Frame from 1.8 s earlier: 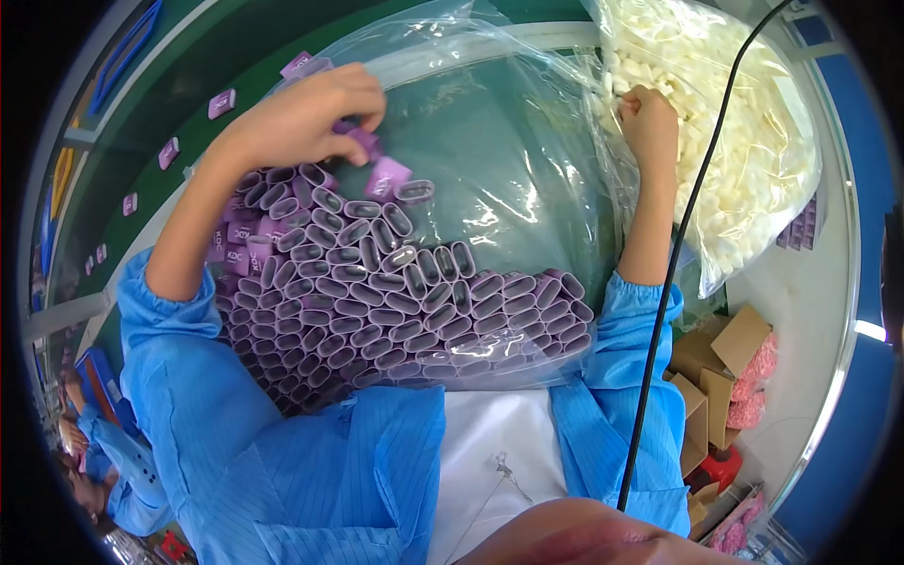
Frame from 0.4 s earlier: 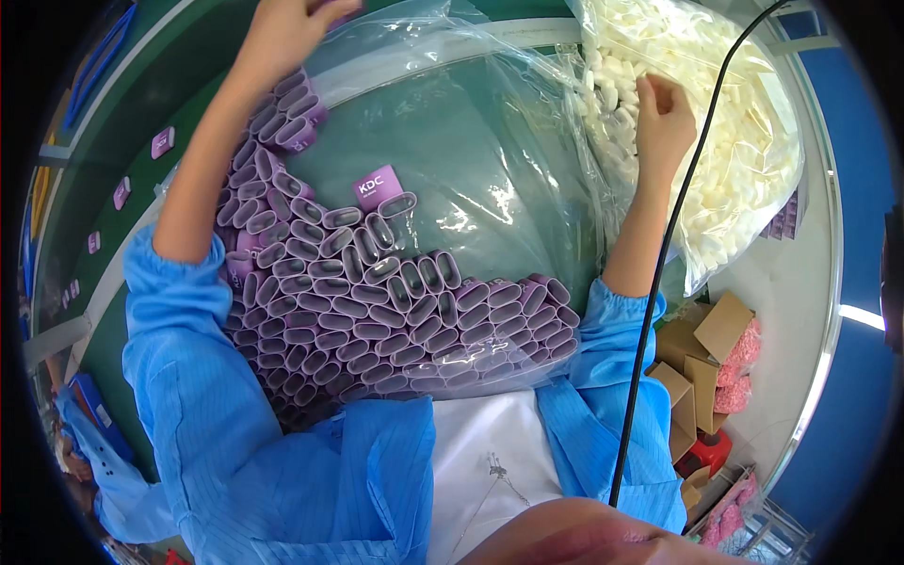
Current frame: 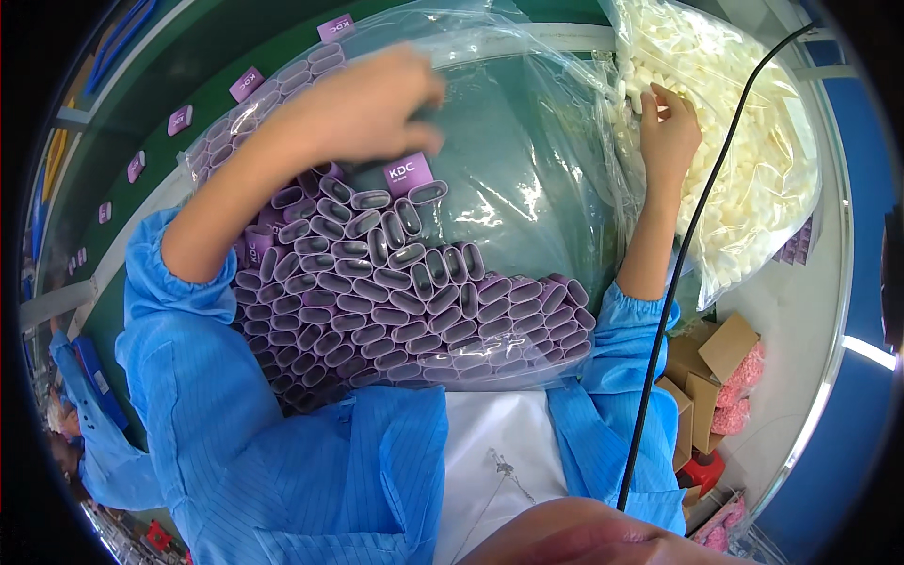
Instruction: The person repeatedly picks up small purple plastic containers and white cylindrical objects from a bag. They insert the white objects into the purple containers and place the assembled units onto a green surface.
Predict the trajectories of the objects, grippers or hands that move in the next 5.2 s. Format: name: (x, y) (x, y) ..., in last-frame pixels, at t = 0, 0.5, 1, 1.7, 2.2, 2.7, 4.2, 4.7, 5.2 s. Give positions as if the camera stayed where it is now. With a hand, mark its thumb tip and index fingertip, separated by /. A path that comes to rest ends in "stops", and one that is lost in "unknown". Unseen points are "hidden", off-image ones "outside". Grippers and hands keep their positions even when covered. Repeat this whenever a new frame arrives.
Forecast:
purple plastic container: (407, 174) (505, 68) (525, 85) (553, 73) (311, 26) (218, 78) stops
purple plastic container: (427, 192) (427, 192) (427, 192) (427, 192) (427, 192) (500, 114) (482, 55) (392, 41) (295, 42)
white insert: (651, 96) (545, 80) (544, 81) hidden hidden hidden hidden hidden hidden
white insert: hidden hidden hidden hidden hidden (601, 62) (493, 58) hidden hidden
left hand: (406, 124)/(417, 91) (492, 81)/(494, 62) (509, 90)/(520, 69) (509, 79)/(523, 58) (311, 13)/outside (495, 136)/(502, 106) (465, 44)/(472, 27) (363, 64)/(369, 30) (450, 75)/(439, 67)
right hand: (641, 94)/(649, 89) (548, 92)/(553, 79) (535, 103)/(551, 97) (530, 95)/(554, 58) (622, 91)/(630, 87) (603, 79)/(609, 69) (586, 89)/(596, 79) (656, 126)/(657, 126) (573, 82)/(574, 71)

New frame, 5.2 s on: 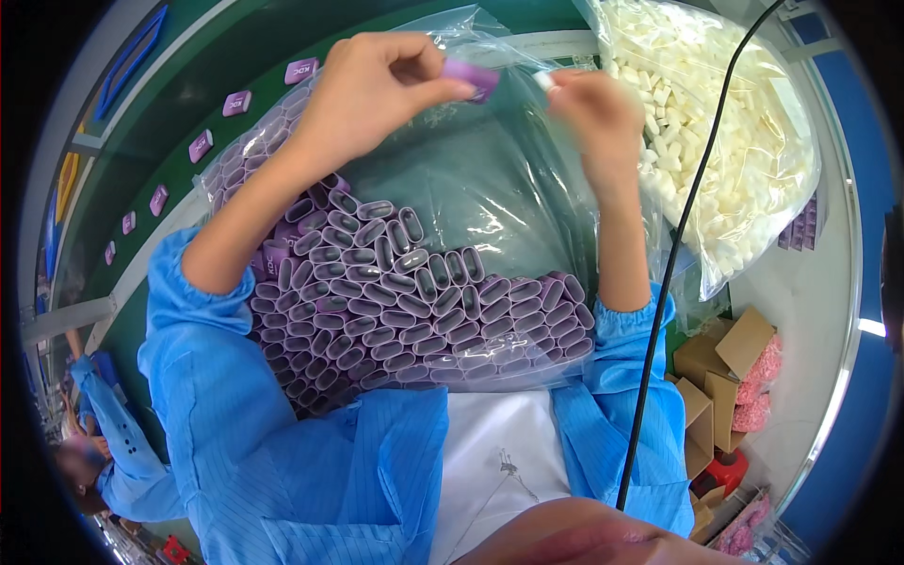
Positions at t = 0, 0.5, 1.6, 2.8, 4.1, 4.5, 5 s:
purple plastic container: (470, 81) (505, 92) (505, 110) (473, 82) (491, 104) (494, 101) (391, 82)
white insert: (544, 82) (534, 86) (529, 105) (508, 122) (512, 97) hidden hidden
left hand: (440, 93)/(429, 86) (502, 94)/(509, 71) (493, 102)/(510, 99) (474, 88)/(478, 65) (490, 113)/(500, 89) (486, 103)/(492, 86) (349, 59)/(354, 26)
right hand: (555, 89)/(555, 78) (536, 99)/(545, 91) (532, 111)/(540, 108) (515, 131)/(522, 131) (516, 119)/(525, 110) (509, 119)/(523, 101) (643, 112)/(651, 104)

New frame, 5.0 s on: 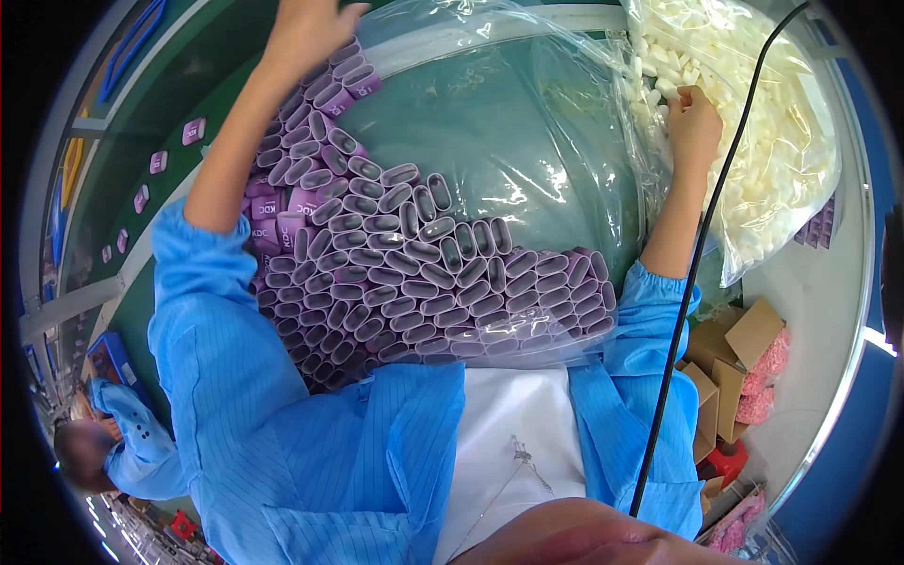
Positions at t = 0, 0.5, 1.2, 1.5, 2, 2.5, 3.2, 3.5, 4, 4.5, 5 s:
purple plastic container: (355, 76) (159, 156) stops
purple plastic container: hidden (505, 105) (540, 52) (538, 48) (330, 65) (191, 126) stops
purple plastic container: hidden (446, 186) (446, 186) (446, 186) (446, 186) (511, 120) (529, 60) (526, 56) (538, 59) (208, 94) (208, 94)
white insert: hidden (588, 51) (553, 66) hidden hidden hidden hidden hidden hidden hidden hidden
white insert: hidden hidden hidden hidden hidden (674, 78) (556, 61) (548, 55) hidden hidden hidden
left hand: (371, 23)/outside (481, 110)/(492, 93) (499, 54)/(518, 53) (482, 37)/(500, 42) (378, 8)/outside (507, 130)/(519, 95) (514, 63)/(527, 49) (512, 59)/(529, 53) (514, 55)/(526, 44) (322, 15)/outside (367, 83)/(384, 56)
right hand: (672, 95)/(681, 88) (587, 69)/(592, 52) (541, 85)/(556, 78) (557, 77)/(576, 75) (658, 87)/(663, 84) (667, 77)/(672, 76) (554, 77)/(566, 74) (535, 82)/(556, 80) (535, 79)/(558, 65) (630, 66)/(638, 71) (659, 65)/(668, 62)

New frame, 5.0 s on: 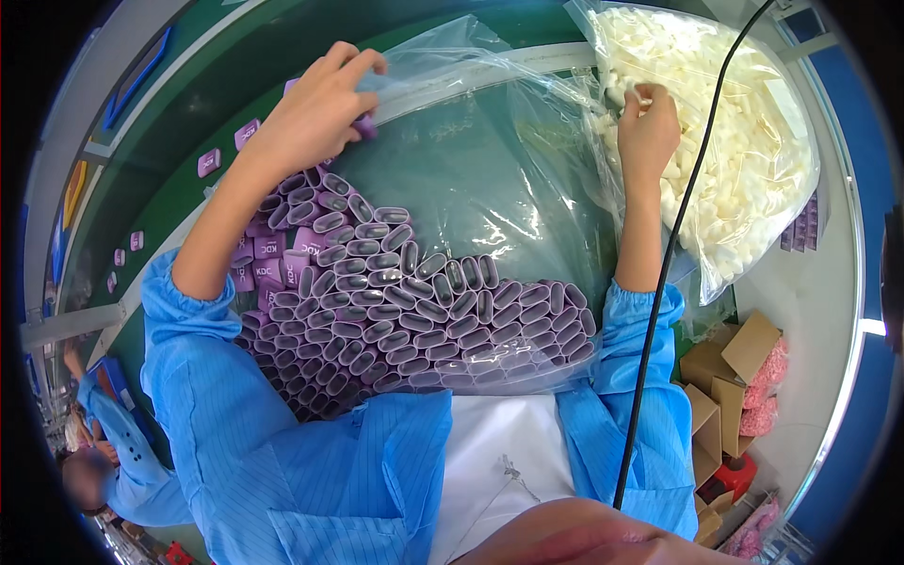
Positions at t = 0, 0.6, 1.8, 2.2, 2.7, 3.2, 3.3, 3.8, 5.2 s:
purple plastic container: (363, 127) (481, 100) (362, 13) (268, 90) stops
purple plastic container: hidden (365, 146) (365, 146) (365, 146) (476, 102) (495, 106) (496, 107) (493, 112) (490, 111)
white insert: (634, 96) (511, 106) hidden hidden hidden hidden hidden hidden hidden
white insert: hidden hidden hidden hidden (624, 72) (520, 96) (520, 96) (519, 110) (518, 117)
left hand: (356, 133)/(370, 108) (490, 124)/(488, 94) (364, 28)/(361, 20) (354, 111)/(373, 87) (474, 111)/(477, 91) (497, 113)/(488, 95) (496, 110)/(487, 95) (491, 118)/(481, 99) (486, 118)/(483, 92)
right hand: (626, 97)/(635, 92) (515, 117)/(519, 105) (616, 92)/(620, 86) (612, 97)/(620, 100) (615, 77)/(620, 69) (521, 106)/(527, 95) (519, 108)/(527, 96) (527, 113)/(527, 102) (533, 131)/(538, 124)

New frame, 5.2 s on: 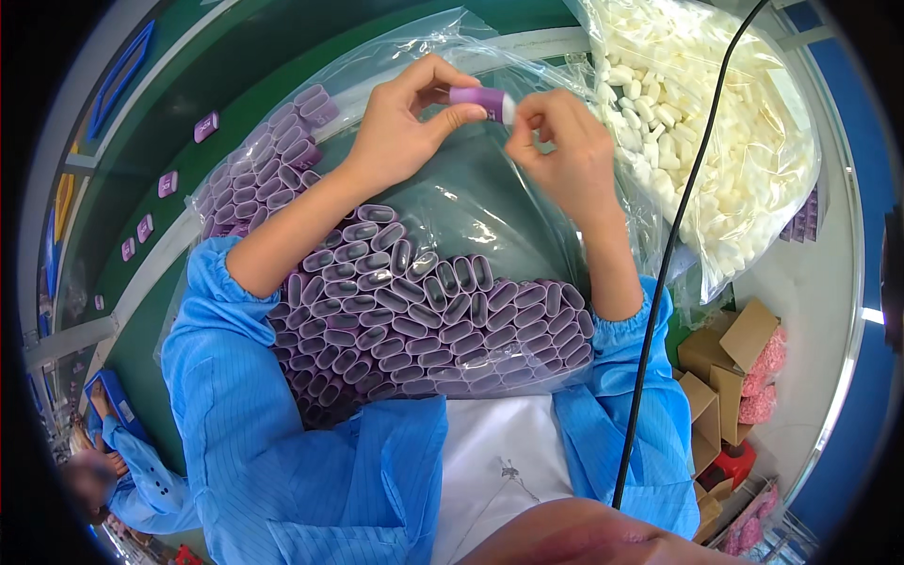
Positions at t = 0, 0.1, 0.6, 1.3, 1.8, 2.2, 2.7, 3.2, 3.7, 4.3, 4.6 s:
purple plastic container: (477, 103) (453, 78) (457, 88) (464, 98) (465, 97) (462, 86) (223, 108) stops
white insert: (508, 109) (533, 113) (528, 120) (500, 101) (500, 93) (496, 85) hidden hidden hidden hidden hidden
white insert: hidden hidden hidden hidden hidden hidden hidden (606, 85) (524, 83) (499, 98) (502, 106)
left hand: (473, 110)/(470, 82) (460, 89)/(449, 66) (462, 93)/(453, 74) (475, 109)/(480, 84) (467, 96)/(480, 79) (458, 81)/(470, 65) (277, 55)/(267, 39) (321, 114)/(316, 88) (469, 120)/(468, 91) (480, 112)/(471, 87) (481, 127)/(477, 98)
right hand: (525, 123)/(530, 116) (545, 135)/(550, 129) (507, 128)/(529, 108) (509, 110)/(509, 94) (511, 112)/(509, 98) (539, 95)/(539, 87) (625, 82)/(635, 81) (592, 76)/(598, 72) (534, 94)/(540, 76) (505, 110)/(511, 101) (505, 119)/(510, 108)

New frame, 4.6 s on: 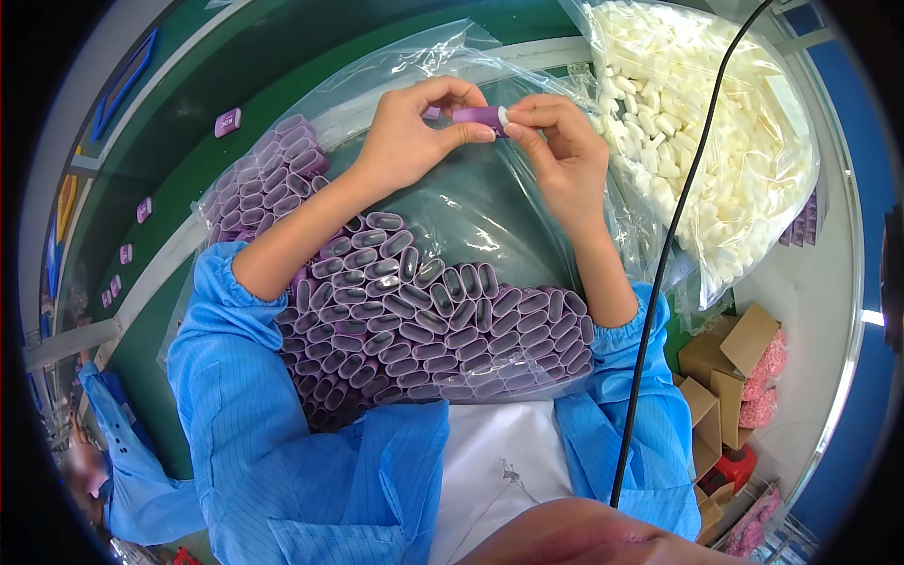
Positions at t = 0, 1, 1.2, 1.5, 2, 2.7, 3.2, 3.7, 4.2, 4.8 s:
purple plastic container: (477, 120) (461, 76) (298, 73) (273, 95) stops
purple plastic container: (431, 112) (431, 112) (431, 112) (431, 112) (451, 97) (492, 112) (496, 120) (502, 122) (340, 41) (276, 106)
white insert: (504, 117) (467, 67) hidden hidden hidden hidden hidden hidden hidden hidden
white insert: hidden hidden hidden hidden (570, 98) (518, 105) (513, 111) (510, 109) hidden hidden
left hand: (484, 137)/(479, 108) (438, 79)/(442, 61) (305, 66)/(298, 60) (405, 104)/(403, 84) (451, 105)/(431, 92) (492, 129)/(486, 112) (494, 135)/(487, 119) (493, 134)/(484, 119) (333, 42)/(326, 32) (498, 288)/(504, 244)
right hand: (507, 130)/(512, 119) (559, 106)/(566, 89) (627, 115)/(633, 115) (637, 142)/(636, 143) (569, 110)/(572, 99) (531, 120)/(530, 105) (518, 134)/(525, 121) (510, 135)/(517, 120) (636, 117)/(632, 95) (627, 108)/(637, 95)

